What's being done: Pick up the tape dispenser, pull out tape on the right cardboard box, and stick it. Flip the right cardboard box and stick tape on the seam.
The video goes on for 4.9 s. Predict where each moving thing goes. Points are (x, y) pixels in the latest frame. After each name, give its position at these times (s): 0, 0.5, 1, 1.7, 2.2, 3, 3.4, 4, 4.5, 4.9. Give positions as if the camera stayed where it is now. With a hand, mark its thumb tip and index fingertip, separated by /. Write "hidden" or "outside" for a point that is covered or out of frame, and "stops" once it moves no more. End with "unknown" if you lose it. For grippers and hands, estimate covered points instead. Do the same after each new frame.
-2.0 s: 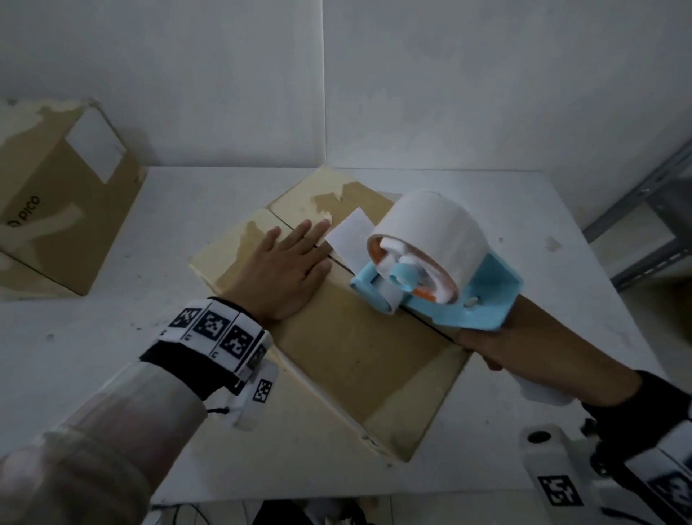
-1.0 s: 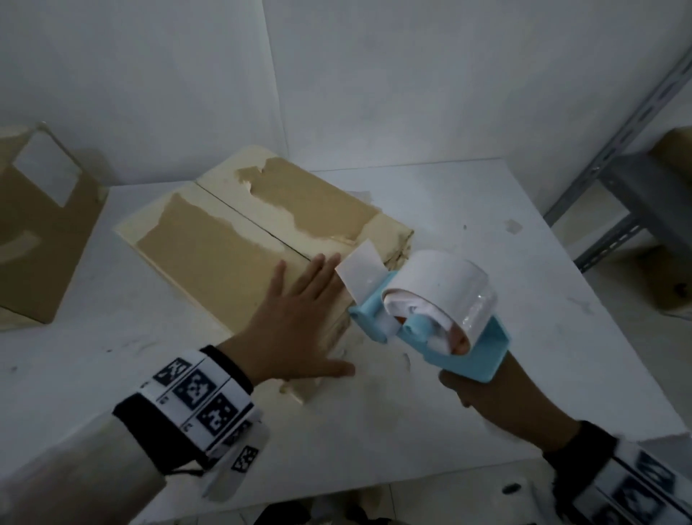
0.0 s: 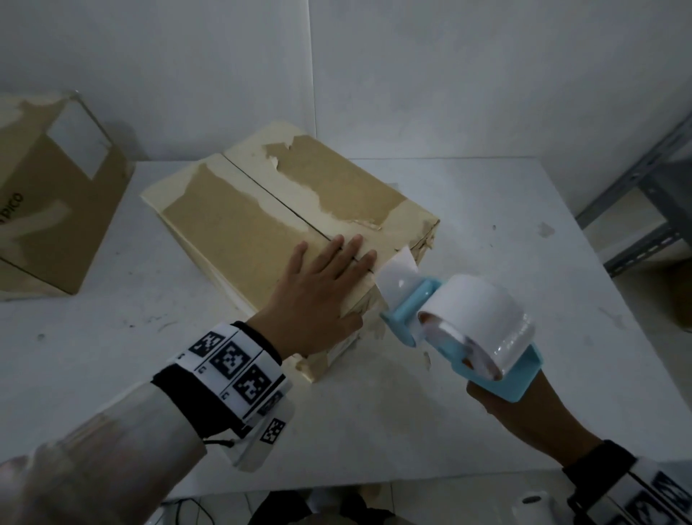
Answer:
blue and white tape dispenser: (467, 330) (449, 331) (484, 361) (479, 298) (480, 297) (476, 288) (476, 288) (476, 288) (482, 296) (509, 222)
cardboard box with torn top flaps: (290, 229) (290, 229) (290, 229) (290, 229) (290, 229) (310, 232) (311, 223) (303, 200) (308, 206) (314, 215)
left hand: (367, 314)/(374, 248) (365, 315)/(376, 246) (364, 317)/(366, 260) (391, 270)/(368, 240) (361, 321)/(327, 274) (293, 197)/(280, 164) (294, 176)/(289, 140) (285, 227)/(260, 187) (285, 227)/(237, 191) (287, 234)/(242, 192)
right hand: (471, 393)/(470, 383) (440, 376)/(467, 380) (485, 397)/(489, 396) (485, 353)/(504, 343) (479, 359)/(509, 337) (331, 281)/(328, 260) (324, 274)/(321, 252) (309, 244)/(323, 222) (480, 355)/(508, 310) (501, 271)/(551, 231)

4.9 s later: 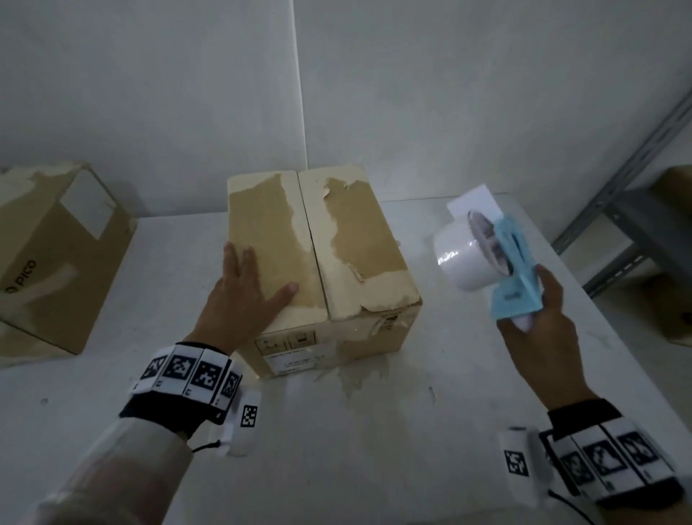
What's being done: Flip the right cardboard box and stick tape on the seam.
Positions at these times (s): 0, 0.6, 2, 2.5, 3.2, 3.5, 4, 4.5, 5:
blue and white tape dispenser: (495, 262) (476, 188) (356, 229) (324, 262) (314, 280) (305, 283) (312, 291) (309, 291) (304, 263)
left hand: (294, 284)/(249, 247) (306, 200)/(337, 243) (283, 269)/(287, 272) (258, 313)/(259, 317) (222, 316)/(232, 329) (213, 318)/(222, 333) (231, 328)/(238, 338) (203, 312)/(221, 320) (236, 290)/(255, 290)
right hand: (494, 306)/(533, 268) (461, 257)/(457, 246) (369, 294)/(369, 260) (346, 316)/(341, 295) (340, 325)/(336, 303) (332, 328)/(330, 307) (333, 334)/(330, 311) (318, 336)/(317, 301) (322, 320)/(321, 299)

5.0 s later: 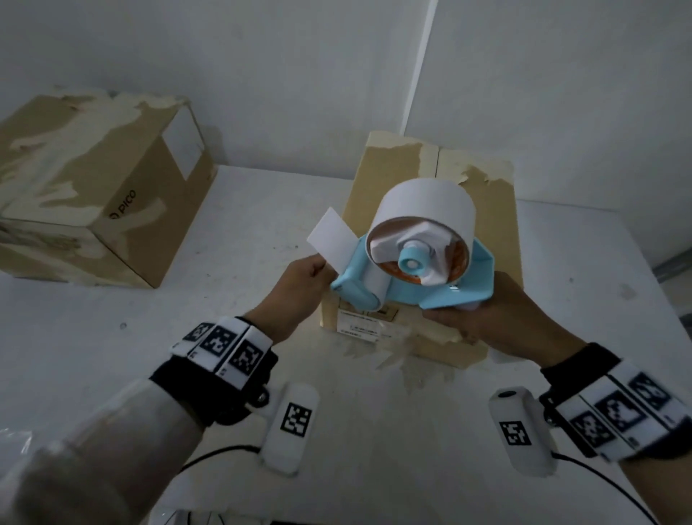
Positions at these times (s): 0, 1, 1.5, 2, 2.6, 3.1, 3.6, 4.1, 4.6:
blue and white tape dispenser: (416, 251) (493, 270) (634, 300) (690, 348) (620, 341) (654, 351) (621, 345) (621, 337) (620, 419)
left hand: (331, 263)/(349, 266) (344, 250)/(354, 248) (345, 250)/(359, 255) (345, 247)/(359, 249) (498, 338)/(487, 295) (471, 358)/(472, 302) (467, 360)/(473, 302) (468, 358)/(476, 301) (459, 353)/(470, 294)
right hand: (422, 315)/(429, 294) (481, 323)/(482, 295) (627, 356)/(580, 322) (654, 439)/(649, 372) (571, 384)/(583, 380) (587, 391)/(596, 395) (563, 393)/(582, 398) (563, 384)/(590, 391) (600, 481)/(617, 465)

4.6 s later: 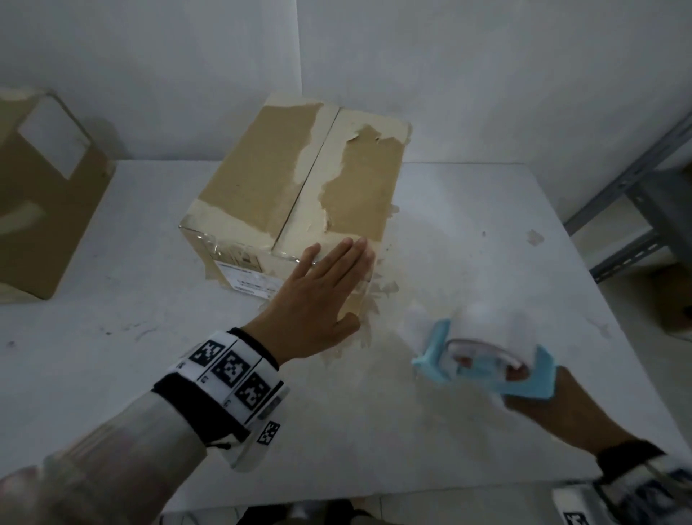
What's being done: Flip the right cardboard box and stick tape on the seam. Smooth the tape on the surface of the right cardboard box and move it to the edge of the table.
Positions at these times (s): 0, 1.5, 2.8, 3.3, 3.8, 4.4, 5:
blue and white tape dispenser: (487, 354) (323, 245) stops
left hand: (349, 317)/(359, 259) (246, 237)/(259, 227) (194, 248)/(199, 220) (194, 238)/(201, 229) (207, 256)/(223, 212) (205, 225)/(218, 215) (213, 241)/(219, 215)
right hand: (491, 416)/(504, 398) (249, 243)/(276, 247) (354, 293)/(364, 281) (376, 277)/(377, 280) (350, 287)/(365, 242) (378, 278)/(397, 247) (374, 267)/(383, 252)

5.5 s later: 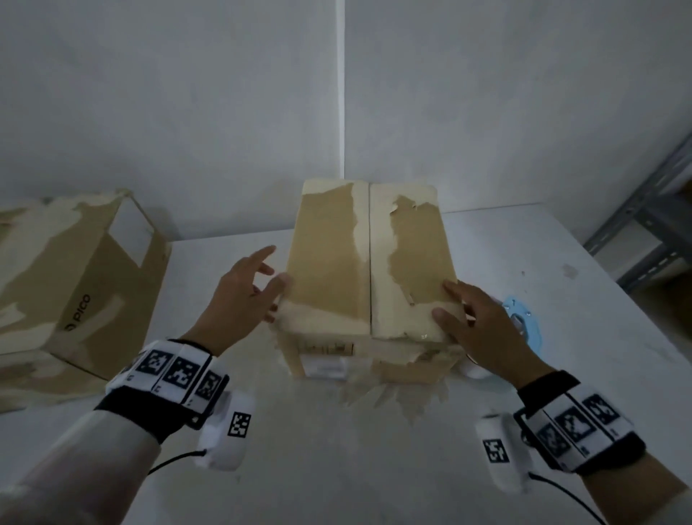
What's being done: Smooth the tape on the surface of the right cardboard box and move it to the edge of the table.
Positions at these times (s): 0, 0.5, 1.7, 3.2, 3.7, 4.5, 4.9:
blue and white tape dispenser: (521, 325) (521, 325) (507, 338) (412, 136) (384, 134) (409, 132) (410, 126)
cardboard box with torn top flaps: (370, 277) (356, 333) (365, 384) (373, 339) stops
left hand: (286, 273)/(278, 245) (276, 286)/(260, 286) (315, 304)/(303, 259) (344, 314)/(330, 251) (312, 171)/(333, 213) (335, 198)/(348, 201) (341, 204)/(345, 204)
right hand: (434, 310)/(441, 282) (446, 299)/(451, 295) (519, 367)/(536, 351) (435, 182)/(443, 175) (398, 188)/(409, 187) (411, 201)/(411, 186) (407, 198)/(409, 189)

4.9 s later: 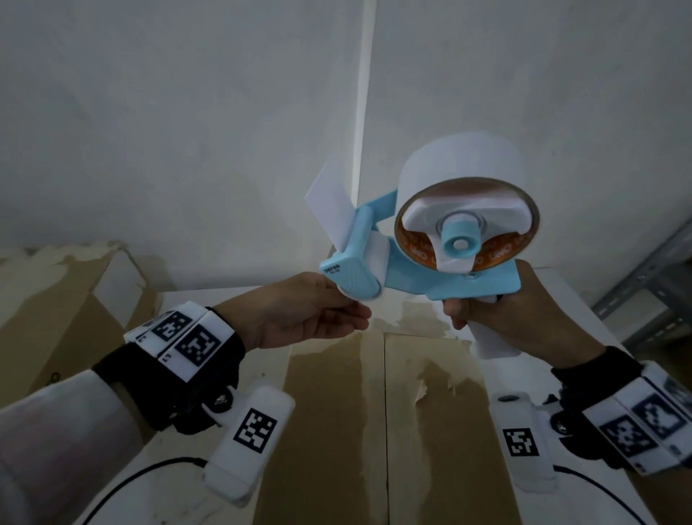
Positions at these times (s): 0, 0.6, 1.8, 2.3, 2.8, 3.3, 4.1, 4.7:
blue and white tape dispenser: (452, 233) (411, 262) (386, 289) (383, 292) (391, 291) (391, 292) (386, 293) (427, 304)
cardboard box with torn top flaps: (386, 444) (386, 444) (386, 444) (386, 444) (386, 444) (386, 444) (360, 461) (353, 473)
left hand: (360, 292)/(365, 295) (330, 302)/(344, 298) (285, 304)/(286, 318) (285, 314)/(288, 327) (297, 325)/(297, 332) (311, 313)/(302, 334) (350, 370)/(317, 316) (335, 386)/(319, 316)
right hand: (448, 317)/(447, 299) (418, 333)/(419, 299) (413, 328)/(410, 304) (411, 331)/(407, 307) (412, 334)/(408, 311) (414, 338)/(408, 312) (407, 335)/(405, 324) (450, 351)/(453, 333)

